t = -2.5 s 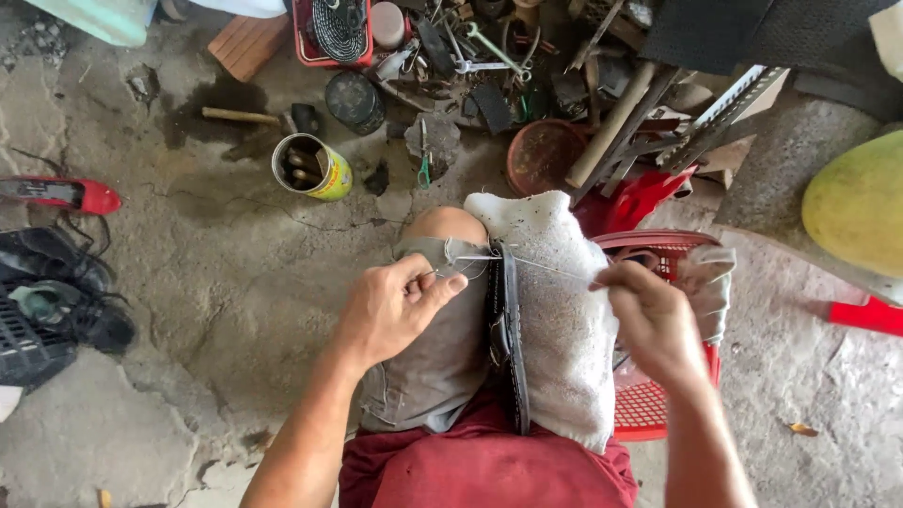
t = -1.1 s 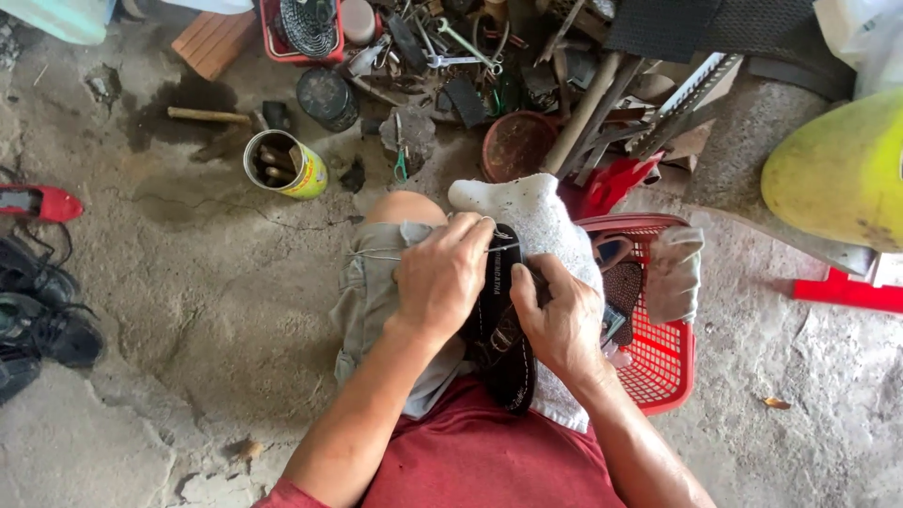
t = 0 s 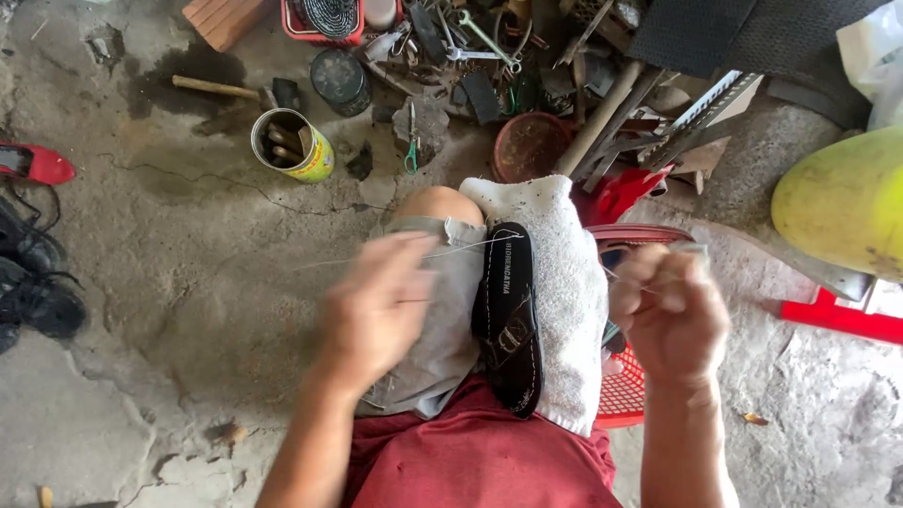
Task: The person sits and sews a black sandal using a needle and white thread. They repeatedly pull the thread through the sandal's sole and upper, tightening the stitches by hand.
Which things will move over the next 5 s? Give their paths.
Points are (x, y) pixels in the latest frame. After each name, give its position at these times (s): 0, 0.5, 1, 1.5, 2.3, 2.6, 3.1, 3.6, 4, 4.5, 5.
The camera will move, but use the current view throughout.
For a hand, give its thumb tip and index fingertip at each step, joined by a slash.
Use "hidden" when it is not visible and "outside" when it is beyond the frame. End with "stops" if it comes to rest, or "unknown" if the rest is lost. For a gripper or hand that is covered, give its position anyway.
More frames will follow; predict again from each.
black sandal: (509, 319) (516, 313) (518, 304) (577, 345) (579, 340) (572, 338) (549, 323) (519, 338) (522, 343) (525, 341) (527, 336)
sewing awl needle: hidden (513, 268) (487, 238) (553, 283) (563, 269) (554, 270) hidden hidden hidden hidden hidden
white thread: (463, 247) (432, 234) (518, 218) (538, 239) (538, 239) (538, 239) (538, 239) (585, 247) (589, 244) (614, 256) (587, 249)
left hand: (430, 273)/(434, 243) (498, 256)/(523, 250) (466, 271)/(486, 245) (508, 312)/(539, 274) (515, 301)/(552, 263) (504, 302)/(542, 267) (509, 287)/(549, 274) (474, 252)/(499, 243) (489, 252)/(490, 255) (499, 253)/(495, 250) (509, 261)/(490, 244)
right hand: (696, 270)/(680, 303) (518, 303)/(536, 277) (518, 288)/(538, 264) (575, 313)/(568, 291) (573, 311)/(567, 288) (564, 321)/(575, 278) (545, 320)/(557, 284) (642, 240)/(619, 253) (544, 255)/(550, 217) (555, 277)/(541, 276) (545, 270)/(540, 219)

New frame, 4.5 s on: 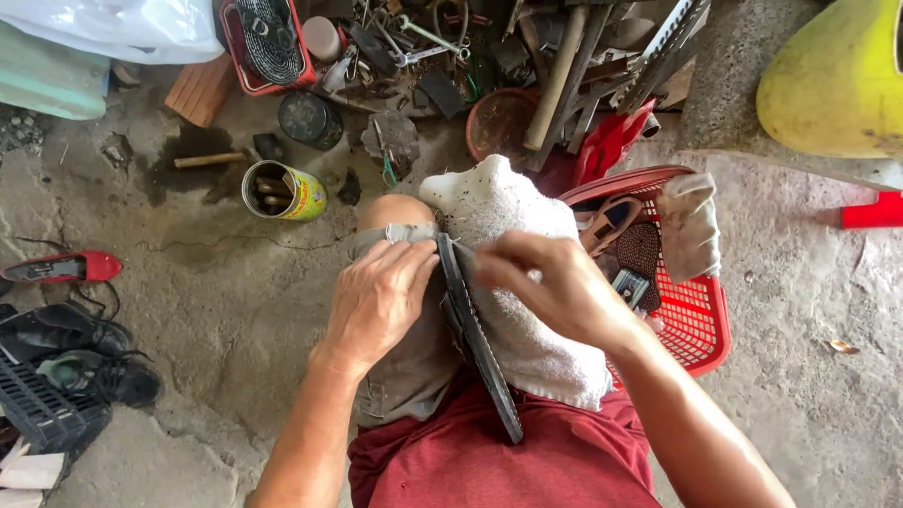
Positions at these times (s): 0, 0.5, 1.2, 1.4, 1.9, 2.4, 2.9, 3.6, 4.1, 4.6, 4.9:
black sandal: (477, 336) (479, 331) (476, 320) (468, 318) (479, 328) (479, 320) (501, 322) (495, 334) (485, 332) (492, 321) (487, 330)
sewing awl needle: hidden hidden (398, 274) (406, 272) (428, 267) (439, 257) (462, 243) (201, 357) (453, 266) (460, 255) (462, 263)
white thread: (464, 246) (462, 242) (416, 240) (398, 237) (416, 261) (381, 250) (460, 234) (324, 300) (419, 252) (466, 243) (364, 269)
left hand: (438, 254)/(438, 251) (449, 259)/(434, 246) (410, 279)/(386, 303) (388, 265)/(396, 291) (419, 292)/(429, 286) (445, 272)/(433, 298) (460, 248)/(457, 243) (176, 365)/(181, 376) (434, 260)/(439, 256) (450, 254)/(451, 259) (448, 263)/(458, 255)
right hand: (484, 267)/(477, 268) (486, 259)/(467, 211) (514, 293)/(498, 295) (560, 322)/(535, 326) (447, 293)/(471, 242) (454, 296)/(470, 246) (492, 283)/(503, 252) (592, 216)/(607, 222) (469, 263)/(467, 253) (536, 237)/(535, 258) (495, 269)/(494, 279)

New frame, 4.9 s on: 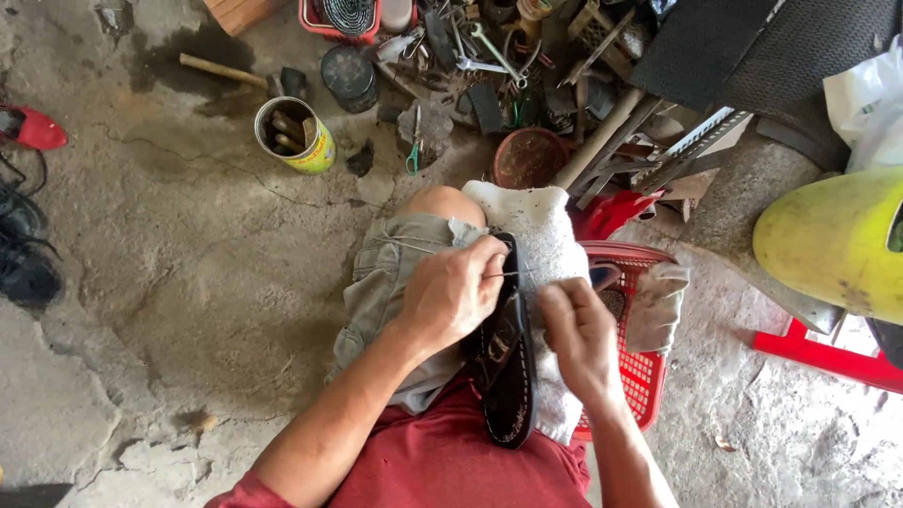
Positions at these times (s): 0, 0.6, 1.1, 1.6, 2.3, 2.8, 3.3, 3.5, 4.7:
black sandal: (504, 341) (552, 363) (548, 365) (544, 366) (506, 339) (498, 342) (497, 352) stops
sewing awl needle: (511, 272) (543, 284) (551, 281) (542, 281) (513, 259) hidden hidden hidden hidden
white thread: (423, 247) (475, 249) (475, 249) (475, 249) (475, 249) (519, 271) (520, 274) (525, 285) (514, 265)
left hand: (500, 268)/(507, 263) (501, 307)/(530, 285) (508, 304)/(542, 282) (491, 309)/(533, 289) (471, 261)/(497, 261) (480, 265)/(485, 259) (482, 269)/(480, 268) (487, 274)/(486, 270) (488, 278)/(484, 282)
right hand: (544, 288)/(534, 297) (565, 327)/(555, 302) (555, 333)/(553, 308) (540, 332)/(549, 302) (492, 324)/(520, 284) (526, 281)/(528, 273) (520, 298)/(515, 259) (535, 305)/(534, 246) (607, 298)/(591, 318)

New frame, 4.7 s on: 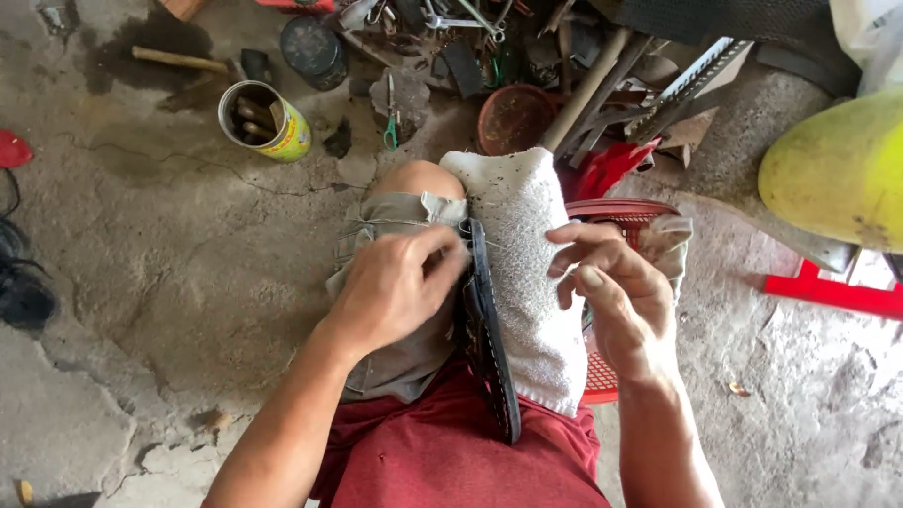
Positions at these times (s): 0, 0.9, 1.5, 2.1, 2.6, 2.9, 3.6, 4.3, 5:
black sandal: (488, 327) (498, 321) (498, 327) (497, 321) (499, 321) (497, 323) (499, 325) (535, 328) (533, 328)
sewing awl needle: hidden (472, 240) (452, 263) (474, 273) (489, 279) (483, 268) (480, 260) (523, 260) (522, 256)
white thread: (487, 240) (483, 226) (471, 254) (446, 238) (413, 224) (521, 263) (508, 261) (410, 259) (410, 259)
left hand: (462, 257)/(460, 261) (450, 226)/(458, 213) (448, 289)/(448, 297) (278, 258)/(278, 238) (461, 260)/(480, 240) (464, 266)/(482, 254) (462, 259)/(483, 248) (476, 289)/(513, 263) (474, 288)/(514, 262)
right hand: (586, 266)/(573, 288) (530, 289)/(559, 329) (512, 294)/(544, 326) (605, 232)/(624, 213) (518, 258)/(525, 260) (615, 256)/(595, 279) (525, 310)/(516, 302) (543, 324)/(542, 274) (540, 328)/(546, 277)

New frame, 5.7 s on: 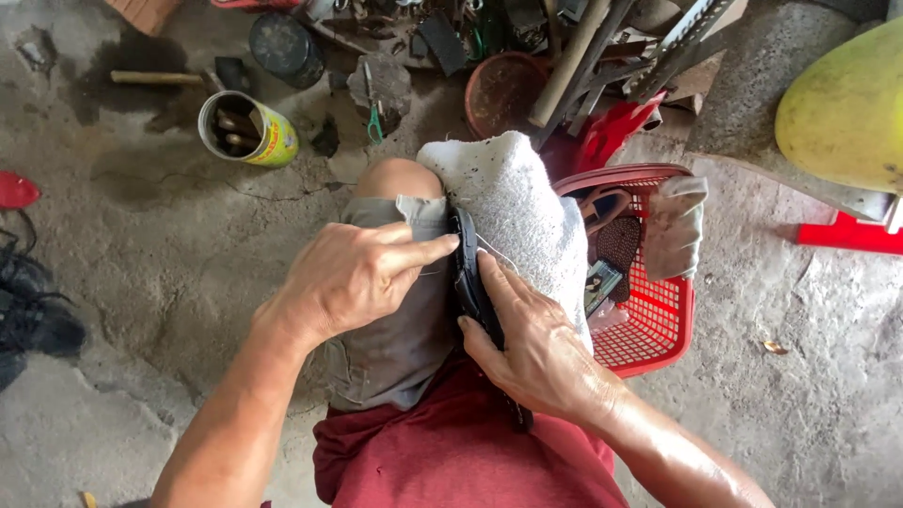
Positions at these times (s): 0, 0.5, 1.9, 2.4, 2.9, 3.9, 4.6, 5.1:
black sandal: (483, 310) (481, 319) (487, 319) (485, 317) (483, 312) (501, 318) (548, 317) (533, 307)
sewing awl needle: hidden hidden (445, 240) (425, 260) (446, 250) hidden (413, 250) hidden
white thread: (497, 251) (505, 226) (494, 244) (486, 247) (450, 245) (443, 250) (468, 233) (543, 233)
left hand: (417, 259)/(451, 241) (418, 238)/(439, 239) (453, 254)/(427, 246) (411, 260)/(396, 280) (432, 269)/(435, 286) (382, 299)/(415, 243) (421, 244)/(429, 210) (426, 247)/(444, 239)
right hand: (468, 329)/(482, 257) (604, 217)/(612, 202) (518, 247)/(502, 194) (559, 286)/(539, 288) (464, 310)/(490, 238) (501, 306)/(515, 271) (676, 271)/(649, 291) (608, 232)/(601, 260)

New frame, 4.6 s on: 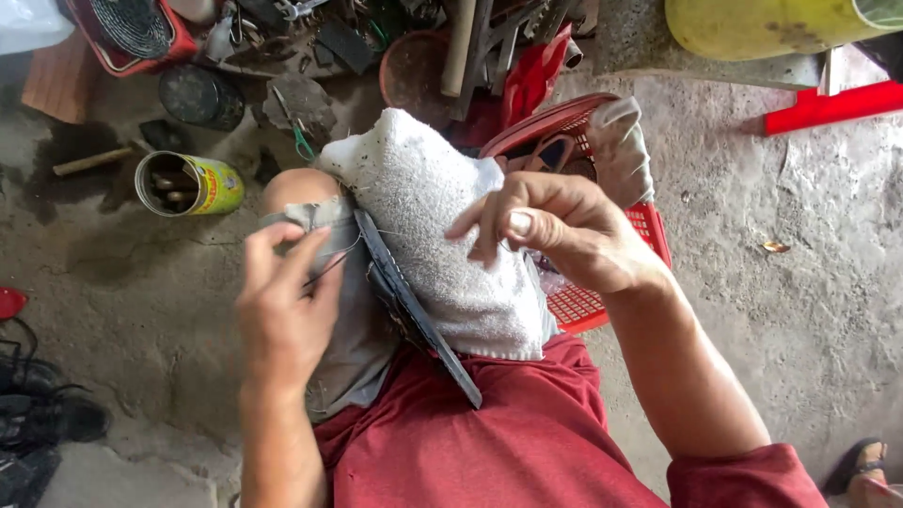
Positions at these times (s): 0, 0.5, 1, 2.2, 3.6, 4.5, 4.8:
black sandal: (412, 308) (412, 299) (409, 302) (464, 299) (372, 294) (370, 319) (371, 320)
sewing awl needle: (325, 271) hidden hidden (417, 245) hidden hidden hidden
white thread: (350, 243) (425, 219) (439, 230) (333, 251) (333, 251) (376, 252) (373, 246)
left hand: (334, 262)/(325, 229) (337, 264)/(353, 250) (340, 270)/(358, 253) (382, 288)/(409, 251) (338, 276)/(362, 252) (340, 254)/(347, 238) (343, 246)/(356, 241)
right hand: (519, 224)/(513, 249) (485, 198)/(495, 226) (511, 192)/(515, 222) (511, 312)/(482, 270) (405, 326)/(402, 254) (420, 271)/(409, 263) (421, 242)/(420, 261)

